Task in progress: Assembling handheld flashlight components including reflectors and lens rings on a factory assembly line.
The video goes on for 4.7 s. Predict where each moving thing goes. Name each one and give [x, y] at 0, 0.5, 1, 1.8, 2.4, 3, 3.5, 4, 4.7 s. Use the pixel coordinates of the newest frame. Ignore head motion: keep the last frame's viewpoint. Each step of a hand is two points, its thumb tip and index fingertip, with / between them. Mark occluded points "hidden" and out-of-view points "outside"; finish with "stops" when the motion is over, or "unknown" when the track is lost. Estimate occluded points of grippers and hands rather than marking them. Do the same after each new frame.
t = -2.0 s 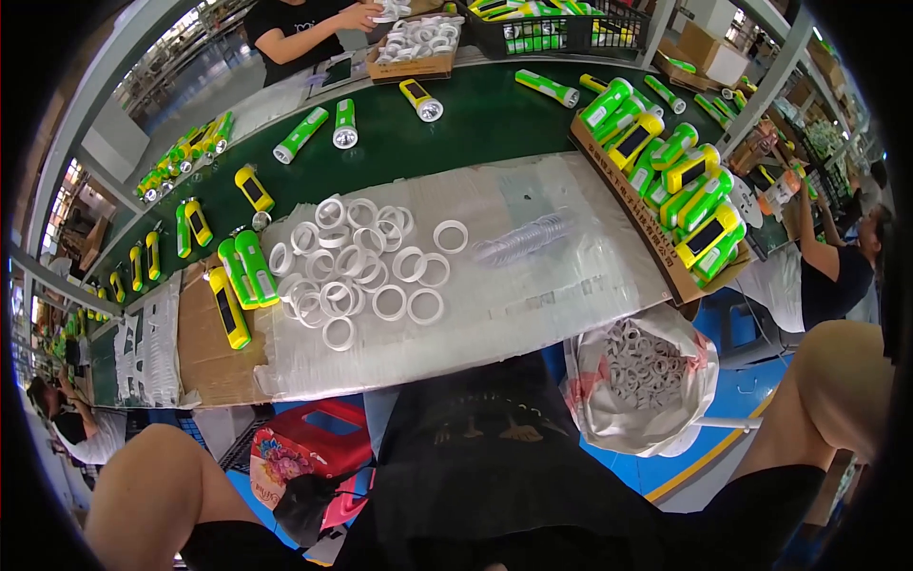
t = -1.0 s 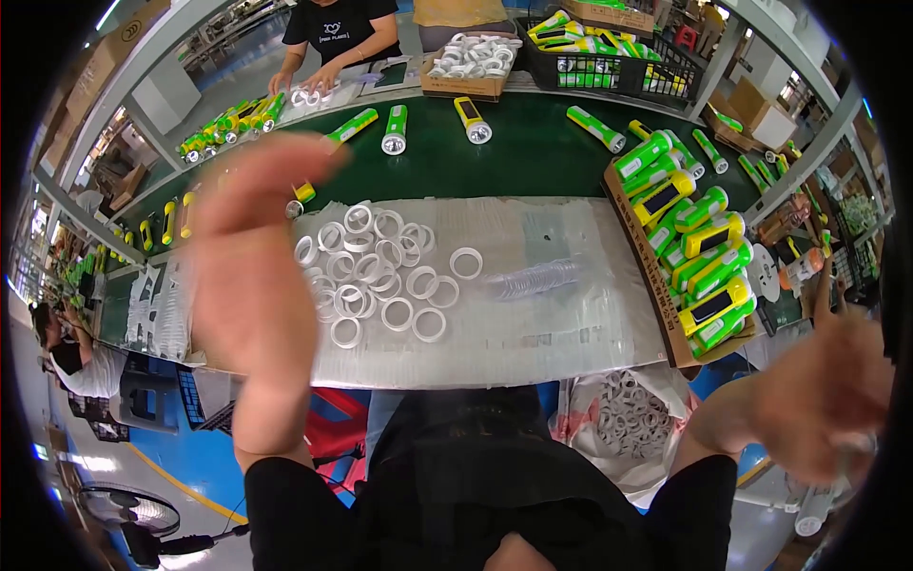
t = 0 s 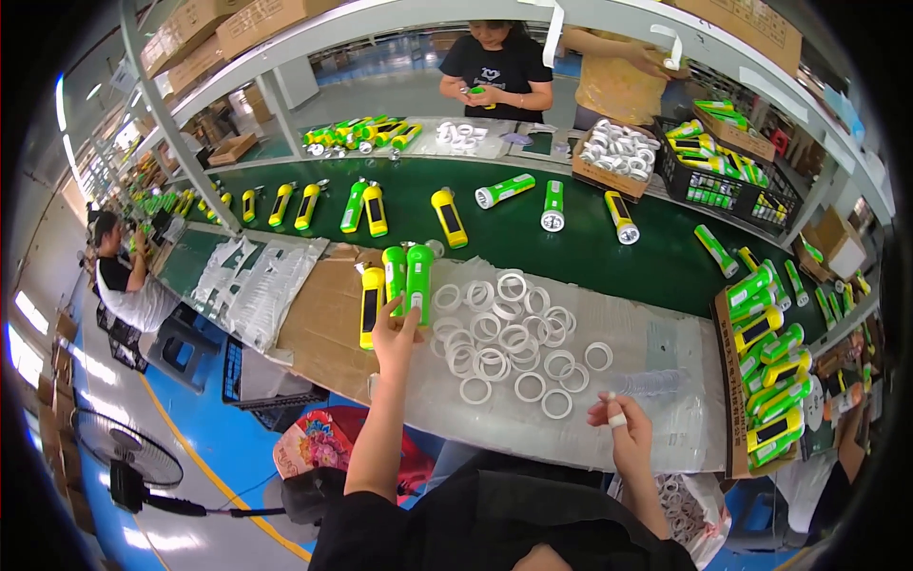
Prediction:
green and yellow flashlight: [418, 283] [598, 391] [636, 453] [594, 465] [627, 461] [603, 455] [619, 425] [595, 380] [601, 388]
white plastic lens ring: [598, 355] [598, 355] [598, 355] [598, 355] [598, 355] [598, 355] [591, 336] [583, 316] [603, 364]
clear plastic lens: hidden hidden hidden hidden [608, 376] [608, 423] [628, 400] hidden hidden
left hand: [418, 310]/[404, 298] [548, 440]/[552, 399] [568, 386]/[576, 357] [591, 468]/[614, 430] [602, 394]/[612, 360] [595, 427]/[621, 406] [604, 369]/[620, 338] [581, 341]/[581, 319] [592, 396]/[610, 361]
right hand: [609, 403]/[600, 392] [618, 362]/[610, 338] [668, 431]/[643, 409] [574, 451]/[570, 423] [637, 437]/[634, 415] [599, 427]/[593, 405] [625, 407]/[617, 382] [592, 361]/[594, 338] [604, 386]/[619, 338]

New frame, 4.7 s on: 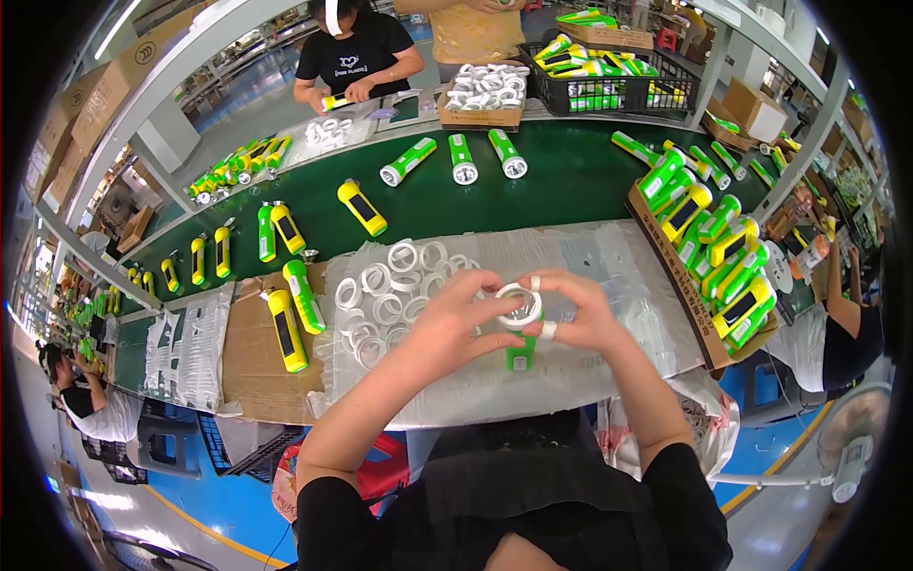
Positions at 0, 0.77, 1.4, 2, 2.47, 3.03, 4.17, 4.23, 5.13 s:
green and yellow flashlight: [521, 331] [526, 337] [527, 349] [562, 141] [590, 166] stops
green and yellow flashlight: [361, 208] [361, 208] [361, 208] [361, 208] [390, 193] [534, 383] [584, 377] [578, 376] [516, 336]
white plastic lens ring: [518, 305] [541, 291] [578, 324] hidden hidden hidden hidden hidden hidden
clear plastic lens: hidden hidden hidden hidden hidden hidden [545, 317] [555, 333] [526, 312]
left hand: [516, 342]/[521, 300] [548, 327]/[541, 294] [531, 394]/[531, 277] [431, 204]/[410, 182] [415, 213]/[406, 197] [493, 291]/[521, 273] [539, 331]/[543, 295] [538, 344]/[558, 311] [471, 353]/[466, 338]
right hand: [528, 328]/[523, 273] [534, 317]/[568, 283] [575, 343]/[560, 281] [591, 153]/[600, 149] [522, 197]/[516, 196] [541, 351]/[511, 341] [577, 343]/[561, 331] [568, 345]/[553, 331] [521, 320]/[513, 294]

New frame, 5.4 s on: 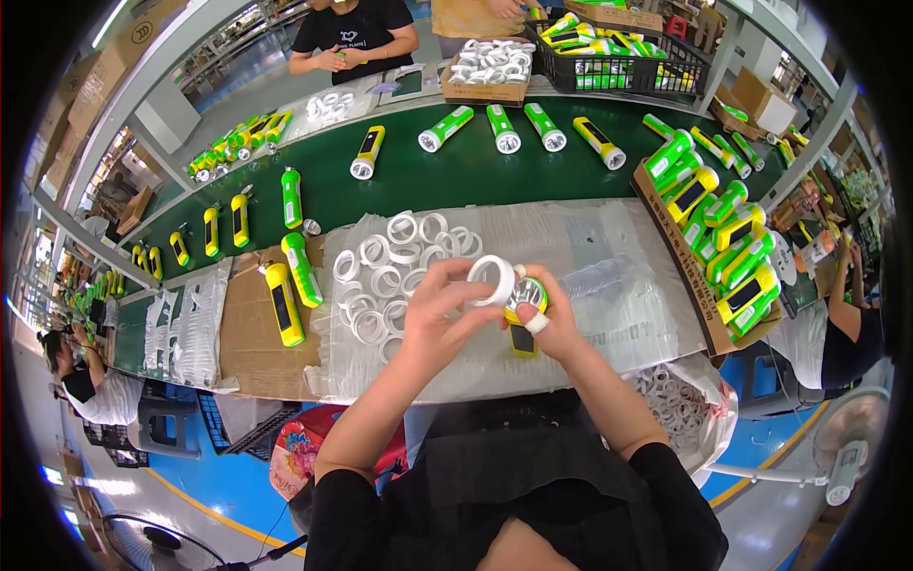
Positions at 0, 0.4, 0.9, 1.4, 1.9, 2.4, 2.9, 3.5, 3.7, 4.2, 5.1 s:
green and yellow flashlight: [525, 314] [524, 317] [535, 320] [542, 326] [539, 328] [541, 327] [524, 328] [474, 195] [495, 158] [521, 164] [521, 164]
green and yellow flashlight: [301, 270] [301, 270] [301, 270] [301, 270] [301, 270] [301, 270] [301, 270] [301, 270] [295, 249] [339, 235] [536, 387]
white plastic lens ring: [489, 280] [507, 286] [540, 286] [558, 290] [560, 283] [555, 283] [519, 306] hidden hidden hidden hidden
left hand: [497, 312]/[491, 286] [511, 323]/[507, 285] [533, 330]/[532, 286] [558, 321]/[550, 288] [565, 315]/[553, 284] [553, 307]/[544, 280] [549, 328]/[540, 284] [448, 255]/[428, 205] [330, 262]/[309, 235] [348, 258]/[334, 232] [528, 337]/[549, 333]
right hand: [514, 304]/[510, 276] [518, 304]/[512, 268] [546, 309]/[552, 274] [567, 316]/[559, 278] [545, 313]/[551, 263] [548, 305]/[550, 250] [491, 349]/[504, 322] [488, 192]/[472, 173] [517, 158]/[495, 140] [447, 216]/[440, 210] [526, 341]/[511, 321]

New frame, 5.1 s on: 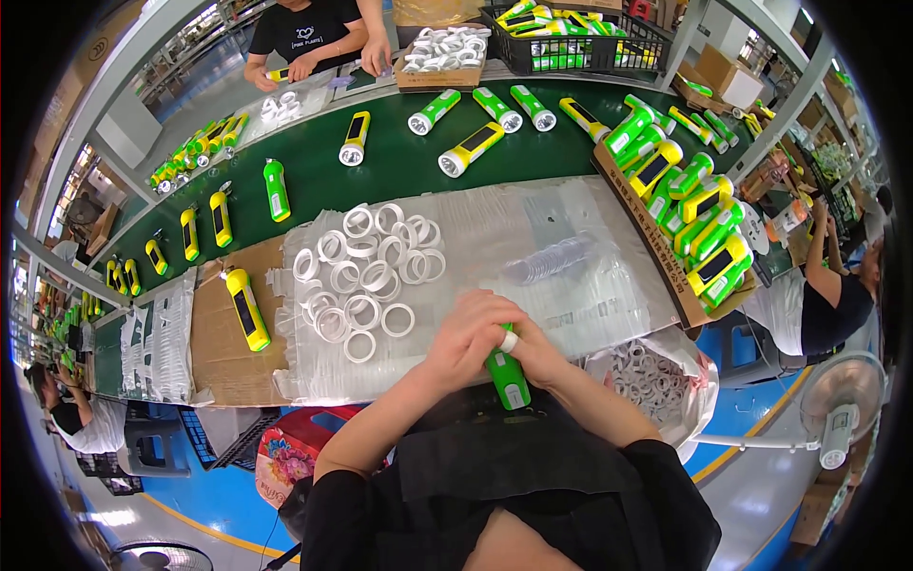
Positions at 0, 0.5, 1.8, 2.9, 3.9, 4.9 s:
green and yellow flashlight: [506, 371] [560, 351] [472, 293] [485, 303] [492, 301] [459, 379]
white plastic lens ring: [397, 320] [397, 320] [400, 318] [491, 273] [504, 259] [444, 368]
left hand: [494, 321]/[515, 315] [520, 286]/[516, 247] [408, 338]/[402, 322] [496, 310]/[490, 267] [514, 294]/[501, 262] [479, 390]/[492, 369]
right hand: [492, 325]/[477, 306] [568, 309]/[550, 293] [466, 280]/[464, 247] [514, 290]/[499, 242] [497, 277]/[528, 239] [467, 412]/[443, 379]

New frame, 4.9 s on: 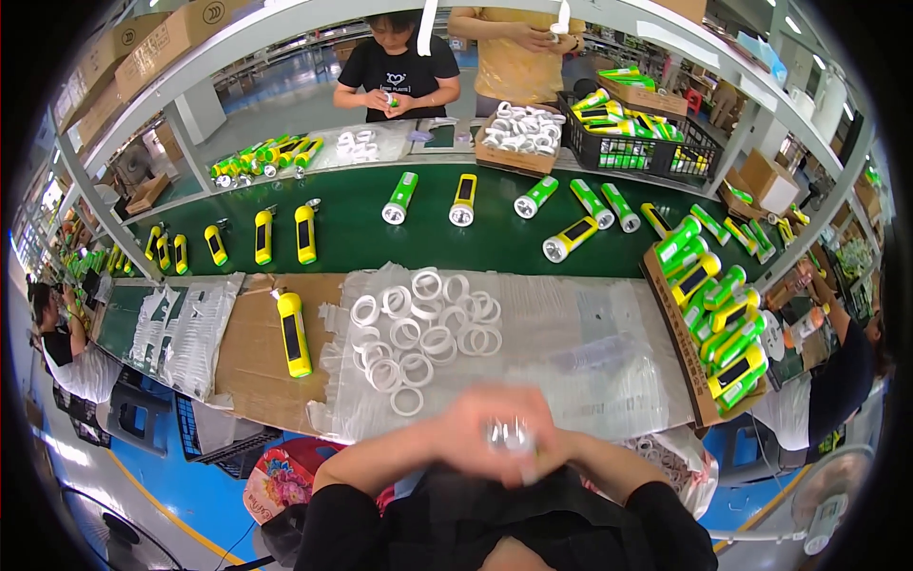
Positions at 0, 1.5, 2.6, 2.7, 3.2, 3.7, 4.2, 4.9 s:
green and yellow flashlight: [511, 445] [530, 217] stops
green and yellow flashlight: [305, 233] [536, 378] [607, 431] [602, 430] [563, 435] [548, 435] [541, 423] [539, 372]
clear plastic lens: hidden hidden [563, 357] [562, 355] [557, 403] [540, 406] [533, 400] [540, 347]
left hand: [534, 457]/[550, 441] [506, 323]/[508, 286] [560, 369]/[564, 336] [561, 370]/[565, 338] [547, 407]/[569, 384] [529, 413]/[551, 386] [522, 409]/[543, 376] [472, 352]/[490, 336]
right hand: [504, 476]/[486, 443] [543, 355]/[518, 343] [615, 393]/[597, 376] [609, 393]/[591, 376] [549, 412]/[539, 386] [529, 421]/[528, 380] [519, 417]/[516, 375] [533, 355]/[528, 328]

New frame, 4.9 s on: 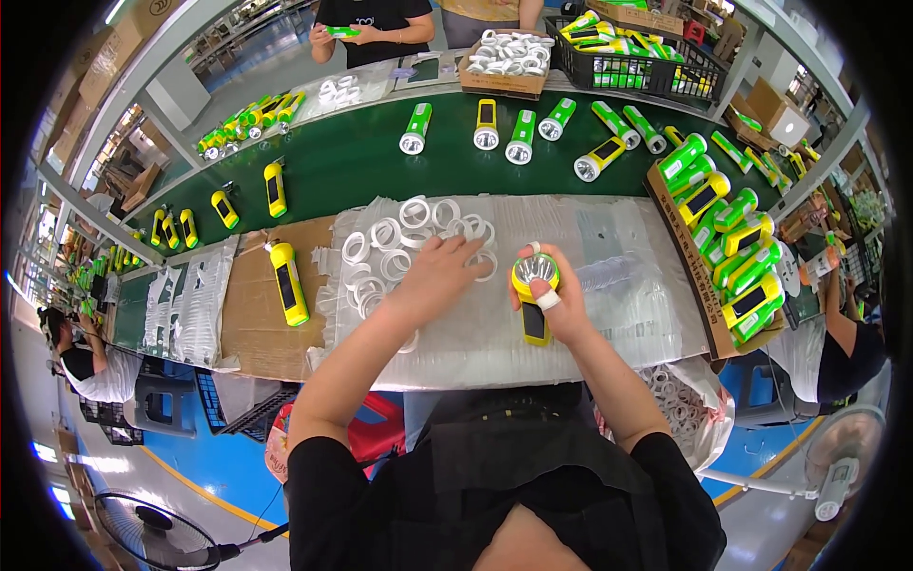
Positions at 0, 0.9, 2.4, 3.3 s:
white plastic lens ring: [481, 266] [530, 262] [566, 262] [563, 263]
left hand: [468, 281]/[485, 263] [528, 299]/[528, 262] [568, 295]/[563, 266] [568, 295]/[560, 263]
right hand: [527, 279]/[522, 251] [541, 278]/[547, 241] [557, 285]/[594, 246] [552, 281]/[572, 244]

